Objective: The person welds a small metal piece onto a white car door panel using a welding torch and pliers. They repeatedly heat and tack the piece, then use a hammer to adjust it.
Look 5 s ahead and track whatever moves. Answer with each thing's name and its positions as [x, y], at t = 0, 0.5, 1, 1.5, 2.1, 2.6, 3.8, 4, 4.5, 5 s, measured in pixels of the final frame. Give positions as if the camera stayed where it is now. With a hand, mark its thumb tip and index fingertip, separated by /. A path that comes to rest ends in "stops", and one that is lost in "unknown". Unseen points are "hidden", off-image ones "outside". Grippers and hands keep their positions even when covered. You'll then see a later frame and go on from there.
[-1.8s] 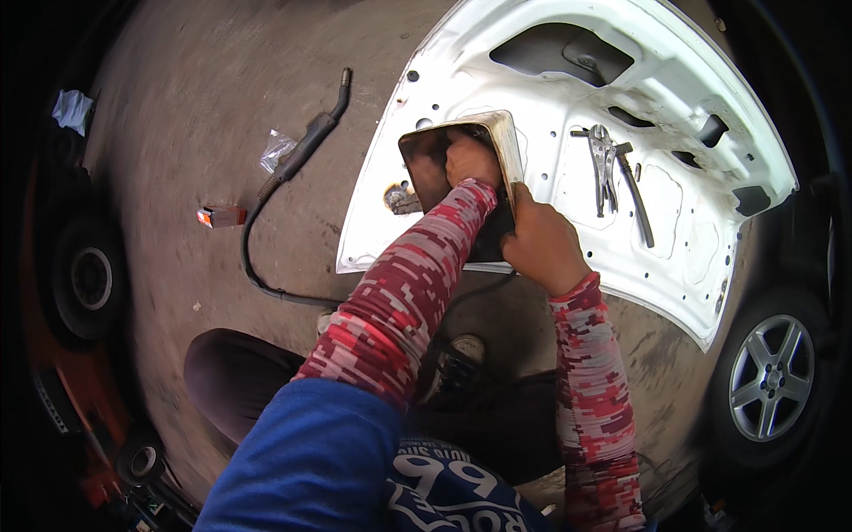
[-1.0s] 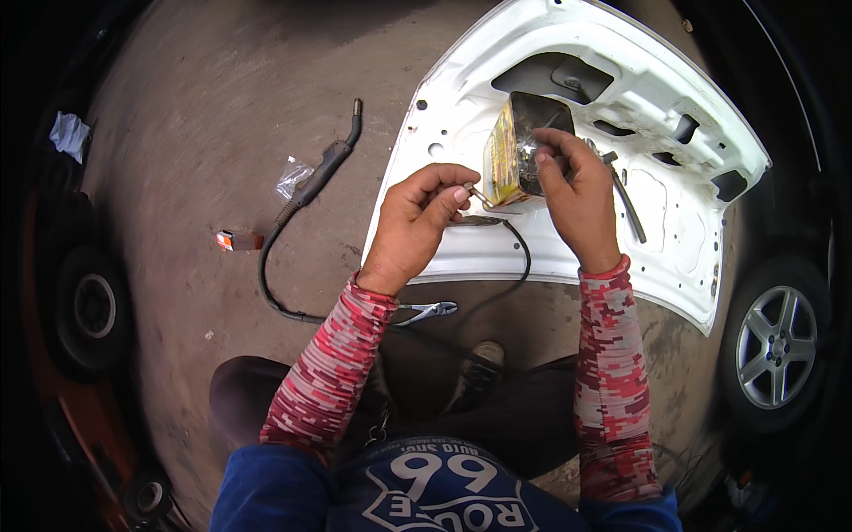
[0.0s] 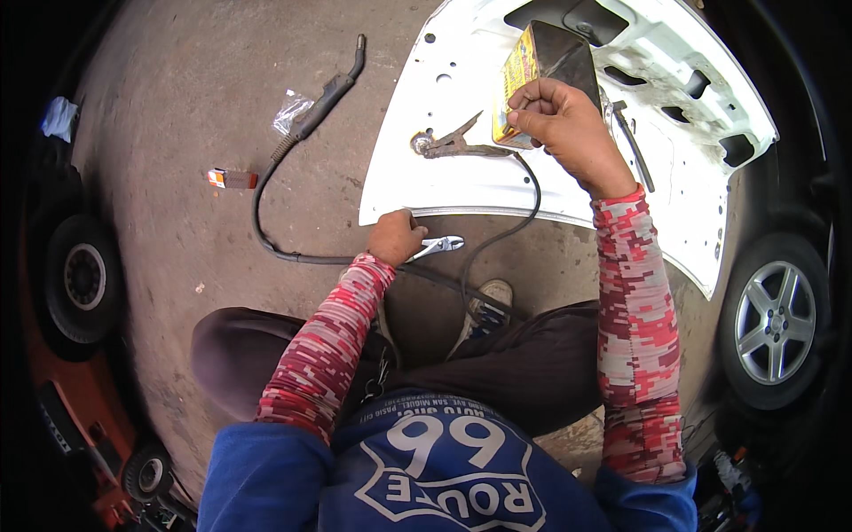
small metal bolt: [516, 113] [518, 116] [468, 142] [387, 203] [289, 216] [286, 178] [375, 145] [385, 154] [385, 154] [411, 152]
rusty welding ground clamp: [455, 144] [455, 144] [455, 144] [455, 144] [454, 149] [458, 163] [476, 167] [464, 173] [451, 175] [465, 167]
left hand: [424, 228]/[411, 223] [417, 255]/[414, 244] [453, 219]/[446, 219] [376, 211]/[373, 202] [283, 223]/[287, 218] [279, 189]/[284, 190] [354, 148]/[355, 134] [363, 159]/[365, 144] [367, 159]/[367, 150] [327, 118]/[320, 116]
right hand: [507, 110]/[507, 104] [522, 112]/[521, 106] [478, 138]/[481, 141] [440, 182]/[442, 178] [488, 153]/[477, 129] [487, 191]/[494, 154] [501, 204]/[501, 163] [492, 210]/[490, 164] [486, 211]/[482, 161] [489, 204]/[503, 155]

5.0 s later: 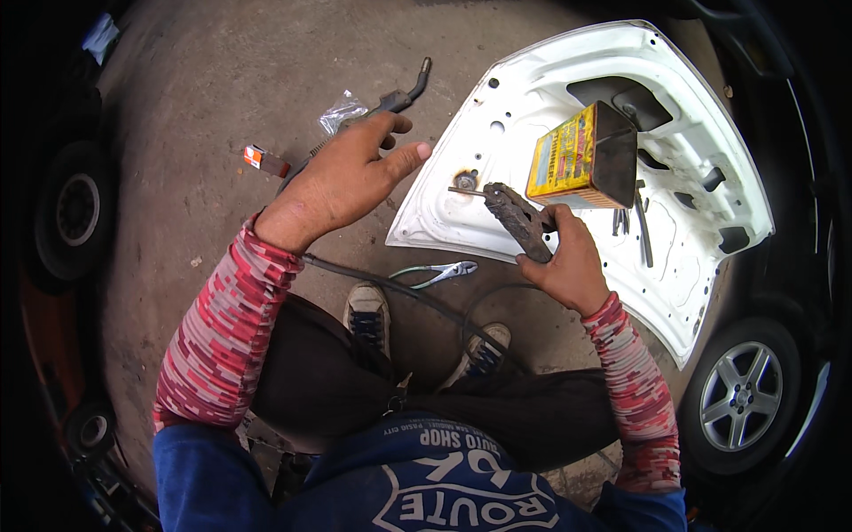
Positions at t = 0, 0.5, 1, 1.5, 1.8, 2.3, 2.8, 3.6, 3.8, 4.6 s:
small metal bolt: [466, 192] [494, 206] [477, 190] hidden hidden hidden hidden hidden hidden hidden
rusty welding ground clamp: [518, 221] [532, 238] [514, 214] [495, 193] stops
black welding torch: [393, 102] [393, 102] [385, 113] [243, 151] [155, 201] [239, 207] [361, 240] [380, 240] [380, 240] [387, 238]
left hand: [422, 144]/[403, 135] [358, 156]/[344, 138] [363, 144]/[356, 121] [244, 169]/[264, 170] [183, 215]/[173, 194] [258, 218]/[252, 196] [376, 237]/[376, 242] [396, 236]/[394, 245] [395, 236]/[394, 245] [401, 236]/[400, 239]
right hand: [524, 257]/[546, 216] [529, 254]/[553, 258] [540, 223]/[542, 223] [513, 182]/[529, 190] [512, 178]/[529, 185] [510, 178]/[529, 183] [512, 185]/[528, 192] stops

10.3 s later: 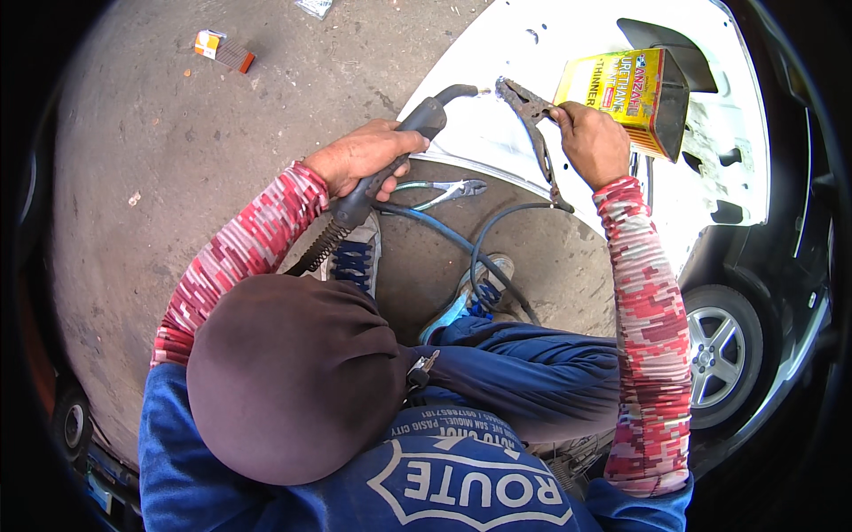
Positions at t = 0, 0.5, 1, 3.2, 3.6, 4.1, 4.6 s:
rusty welding ground clamp: [528, 109] [527, 110] [526, 109] [516, 116] [504, 117] [468, 98] [461, 88]
black welding torch: [406, 140] [405, 140] [403, 138] [436, 138] [435, 88] [511, 99] [519, 157]
left hand: [424, 143]/[413, 156] [422, 143]/[411, 156] [421, 140]/[409, 152] [420, 166]/[387, 133] [430, 121]/[390, 95] [521, 124]/[469, 101] [519, 180]/[482, 148]
right hand: [555, 109]/[566, 118] [555, 109]/[565, 117] [554, 110]/[566, 117] [519, 142]/[551, 112] [528, 127]/[530, 133] [459, 109]/[440, 121] [394, 135]/[388, 121]

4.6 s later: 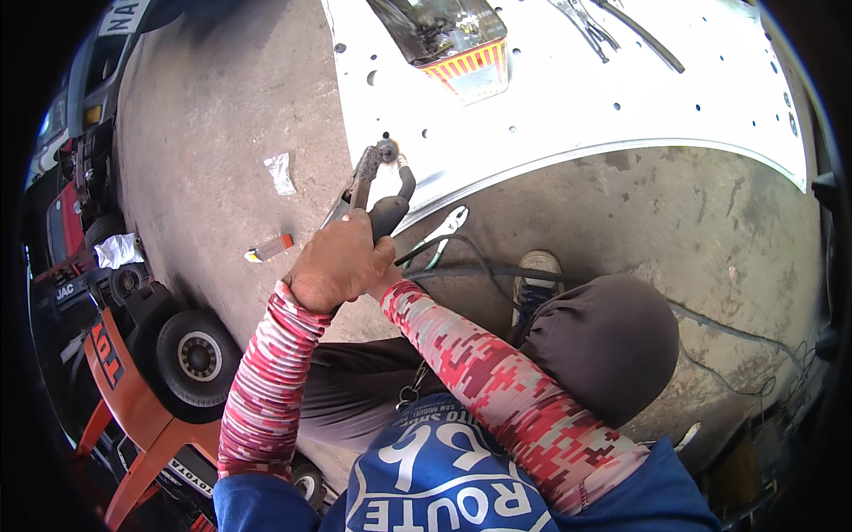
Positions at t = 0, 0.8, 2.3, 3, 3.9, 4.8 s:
right hand: [335, 256]/[337, 244] [341, 259]/[343, 255] [346, 247]/[349, 259] [344, 246]/[348, 258] [340, 258]/[343, 258] [341, 255]/[341, 261]

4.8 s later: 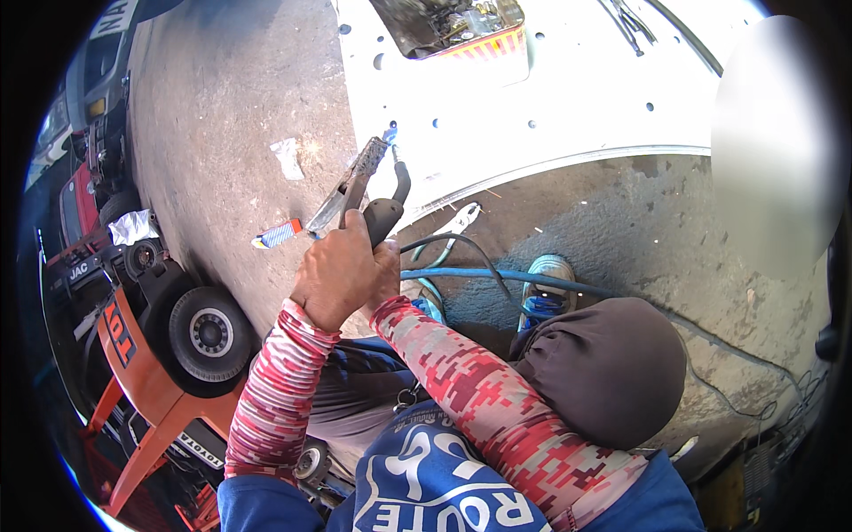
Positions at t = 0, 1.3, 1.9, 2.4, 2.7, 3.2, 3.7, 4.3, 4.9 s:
black welding torch: [381, 215] [291, 168] [325, 148] [301, 135] stops
silver locking pliers: [626, 23] [626, 23] [626, 23] outside [599, 3] [604, 89] stops
L-shaped socket wrench: hidden outside outside outside outside outside [694, 48] hidden [237, 23]
left hand: [388, 246]/[350, 233] [301, 178]/[301, 179] [321, 173]/[319, 168] [277, 313]/[290, 315] [273, 300]/[285, 301] [260, 294]/[278, 299] [350, 245]/[303, 223] [372, 205]/[360, 218] [382, 224]/[365, 230]
right hand: [343, 251]/[342, 256] [350, 266]/[348, 210] [682, 176]/[683, 156] [613, 25]/[626, 12] [632, 53]/[641, 33] [612, 23]/[627, 24] [697, 87]/[687, 93] unknown

